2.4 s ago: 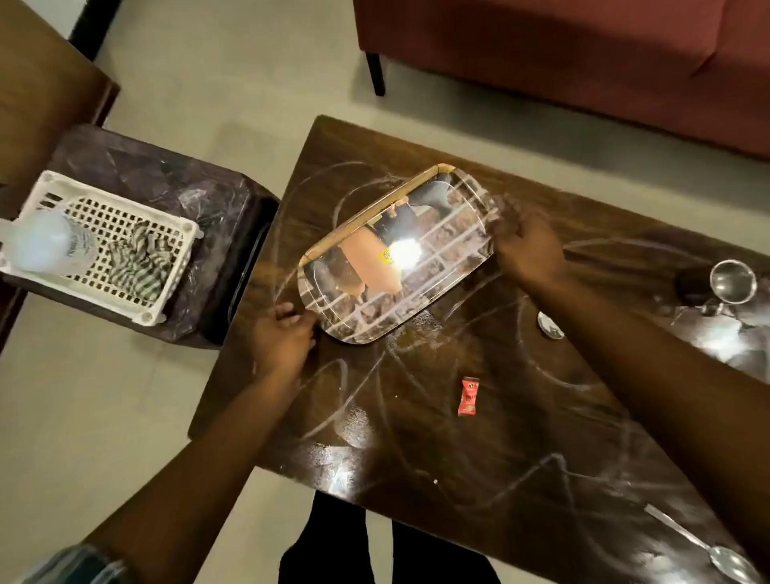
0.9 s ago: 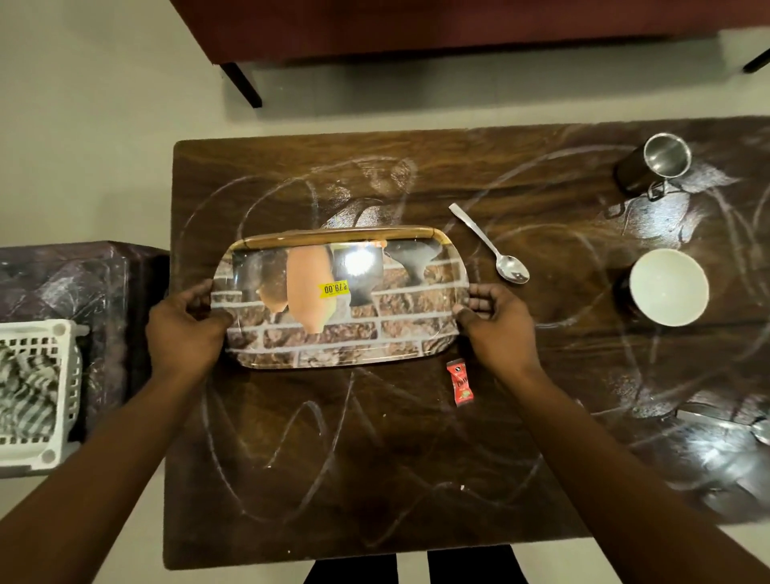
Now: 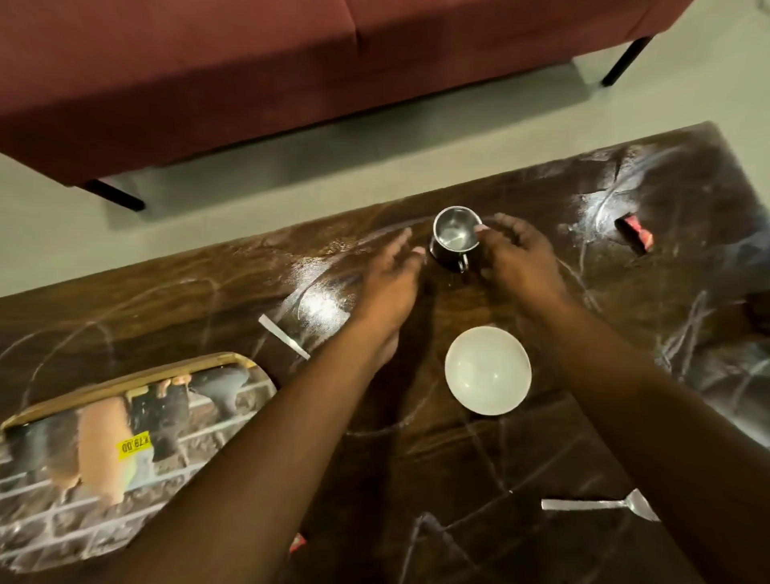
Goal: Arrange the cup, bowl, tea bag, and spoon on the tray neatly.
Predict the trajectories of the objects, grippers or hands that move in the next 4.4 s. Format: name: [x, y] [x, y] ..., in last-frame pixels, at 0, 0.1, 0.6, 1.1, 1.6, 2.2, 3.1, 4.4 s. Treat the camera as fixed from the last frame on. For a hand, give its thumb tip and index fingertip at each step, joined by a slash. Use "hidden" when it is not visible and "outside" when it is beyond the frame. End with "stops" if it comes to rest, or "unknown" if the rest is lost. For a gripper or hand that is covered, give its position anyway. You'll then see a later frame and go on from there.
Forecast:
small steel cup: [456, 234] [456, 232] [378, 237] [60, 437] [24, 442] outside hidden hidden
small steel cup: hidden hidden hidden hidden hidden hidden outside [697, 314]
left hand: [423, 252]/[411, 229] [435, 249]/[424, 231] [349, 246]/[346, 234] [10, 468]/[42, 447] outside/[18, 448] outside [592, 449]/[589, 419] [646, 310]/[623, 293]
right hand: [479, 228]/[486, 218] [473, 230]/[468, 222] [400, 241]/[389, 233] [43, 451]/[87, 420] [9, 450]/[57, 423] [34, 450]/[71, 416] [717, 450]/[713, 427] [701, 311]/[680, 289]

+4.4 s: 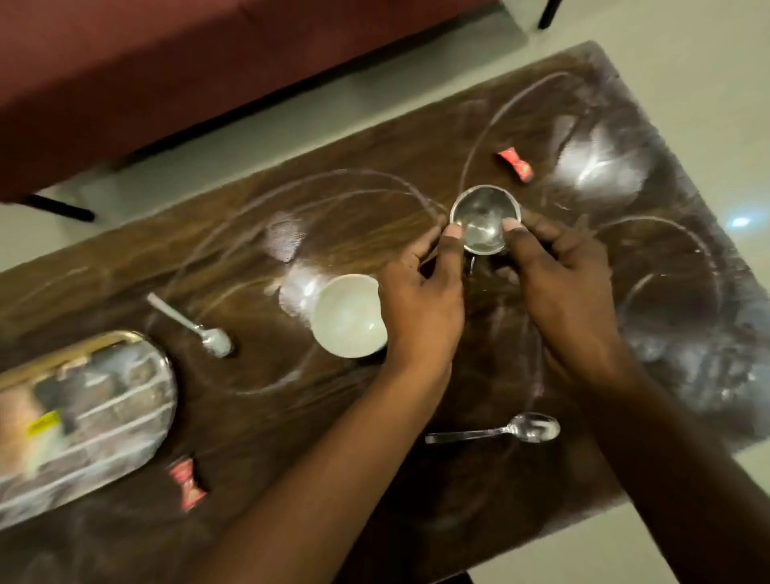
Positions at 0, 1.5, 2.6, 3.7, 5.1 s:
small steel cup: [485, 220] outside outside stops
white bowl: [349, 315] [349, 315] [359, 314] outside outside
left hand: [456, 227]/[451, 217] outside [333, 339]/[323, 316] outside [186, 492]/[176, 476]
right hand: [510, 221]/[496, 203] outside/[11, 376] [379, 312]/[390, 279] outside [222, 482]/[225, 456]

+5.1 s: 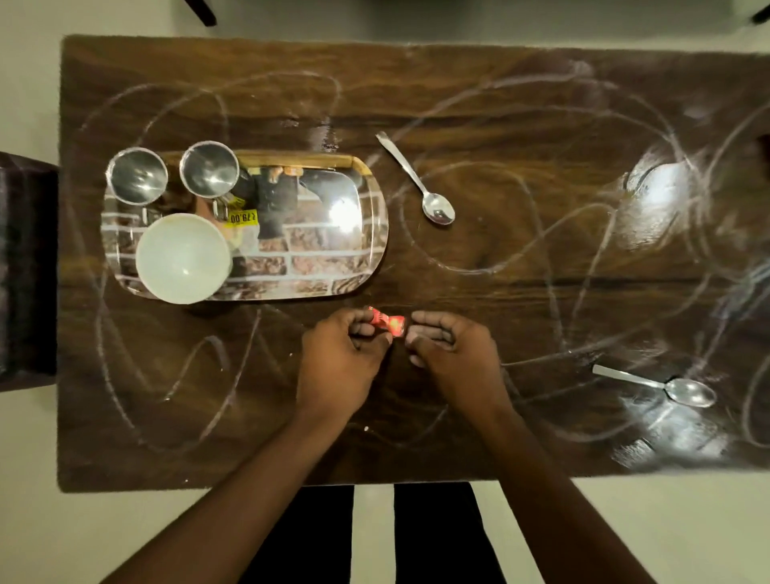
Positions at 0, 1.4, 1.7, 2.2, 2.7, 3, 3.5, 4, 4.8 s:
red tea sachet: [386, 321] [297, 192] stops
red tea sachet: outside outside outside outside outside outside outside outside [561, 170]
left hand: [385, 332]/[378, 315] [296, 219]/[284, 203] [295, 212]/[283, 194] [306, 223]/[294, 192] [531, 317]/[528, 294] [611, 382]/[610, 355] [701, 273]/[706, 254] [718, 196]/[728, 180] [559, 186]/[560, 184]
right hand: [412, 337]/[411, 315] [301, 178]/[297, 173] [298, 175]/[298, 173] [326, 173]/[327, 180] [584, 301]/[585, 298] [716, 377]/[716, 371] outside outside [563, 180]/[557, 175]

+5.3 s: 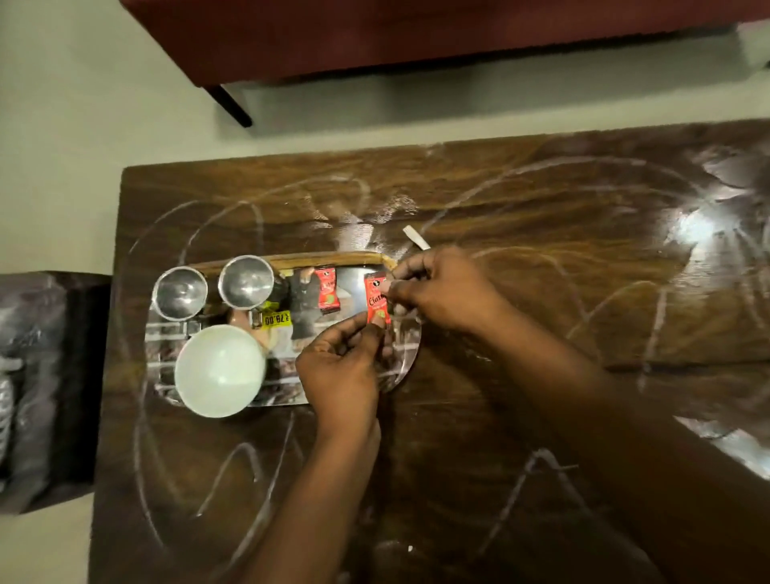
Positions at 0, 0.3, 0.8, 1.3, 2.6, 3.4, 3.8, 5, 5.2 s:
red tea sachet: [377, 299] [358, 289] stops
steel spoon: [416, 237] [416, 237] [416, 237] [448, 272] [341, 335] [346, 329] stops
steel spoon: [744, 486] [744, 486] [744, 486] [744, 486] [744, 486] [744, 486] outside [333, 420] [314, 405]
left hand: [377, 326]/[375, 318] [359, 323]/[348, 317] [361, 322]/[354, 309] [402, 298]/[399, 282] [333, 338]/[338, 341] [632, 447]/[618, 426] [700, 490]/[678, 458] [309, 383]/[315, 385] [305, 370]/[312, 372]
right hand: [391, 291]/[390, 293] [372, 276]/[369, 285] [383, 275]/[380, 281] [468, 298]/[490, 308] [392, 320]/[389, 319] outside outside [401, 372]/[403, 368] [394, 353]/[392, 353]

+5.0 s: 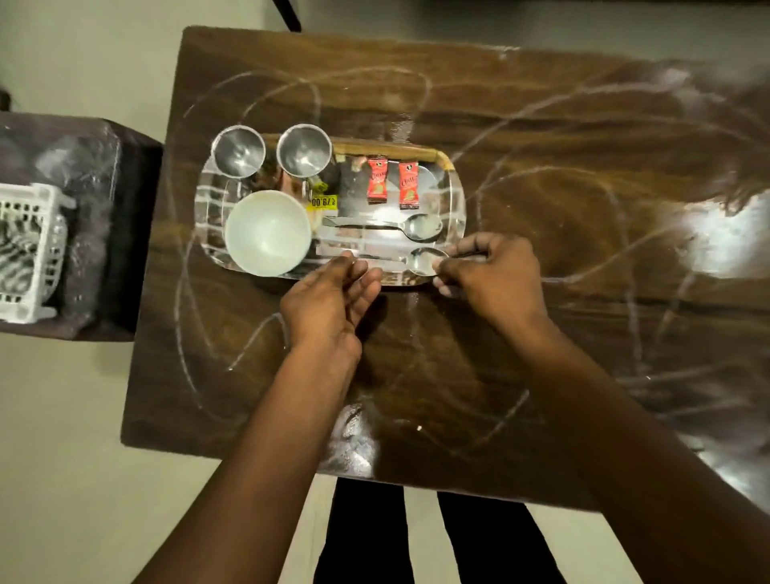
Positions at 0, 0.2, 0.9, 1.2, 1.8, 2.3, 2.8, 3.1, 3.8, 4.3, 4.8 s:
patterned serving tray: [330, 211] [330, 211] [330, 211] [330, 211] [344, 225] [303, 180] [230, 173] [232, 207] [254, 222] [254, 230] [239, 233]
steel spoon: [395, 260] [390, 254] [269, 171] stops
left hand: [354, 258]/[359, 261] [349, 250]/[355, 253] [354, 263]/[355, 273] [184, 226]/[188, 226] [200, 208]/[205, 196] [84, 243]/[89, 219] outside [105, 415]/[100, 400] [199, 354]/[196, 351] [210, 354]/[202, 354] [195, 366]/[190, 367]
right hand: [442, 265]/[446, 259] [437, 247]/[437, 245] [444, 238]/[450, 235] [466, 208]/[474, 200] [456, 214]/[448, 201] [457, 94]/[442, 86] outside [225, 2]/outside [240, 92]/[230, 95] [245, 102]/[228, 108] [217, 104]/[206, 102]

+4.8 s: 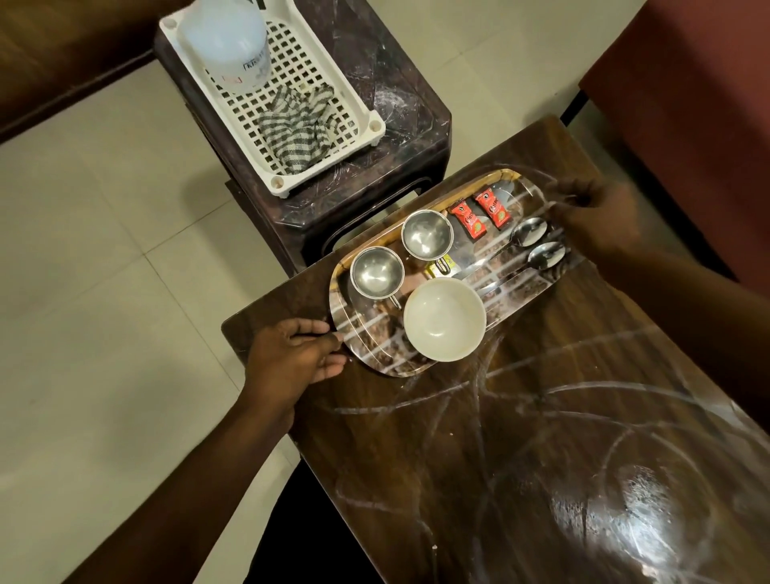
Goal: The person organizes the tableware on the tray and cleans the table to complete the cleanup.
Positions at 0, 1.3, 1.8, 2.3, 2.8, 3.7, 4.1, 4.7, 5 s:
white spray bottle with black nozzle: [227, 42] [227, 42] [227, 42] [244, 45] [247, 18] [29, 184] hidden hidden hidden
checkered cloth: [297, 126] [297, 126] [297, 126] [297, 114] [290, 77] hidden hidden hidden hidden
left hand: [338, 338]/[327, 328] outside outside outside outside unknown
right hand: [553, 204]/[546, 194] [20, 97]/[101, 45] [191, 22]/[293, 30] [290, 125]/[329, 110] [268, 53]/[303, 63] unknown

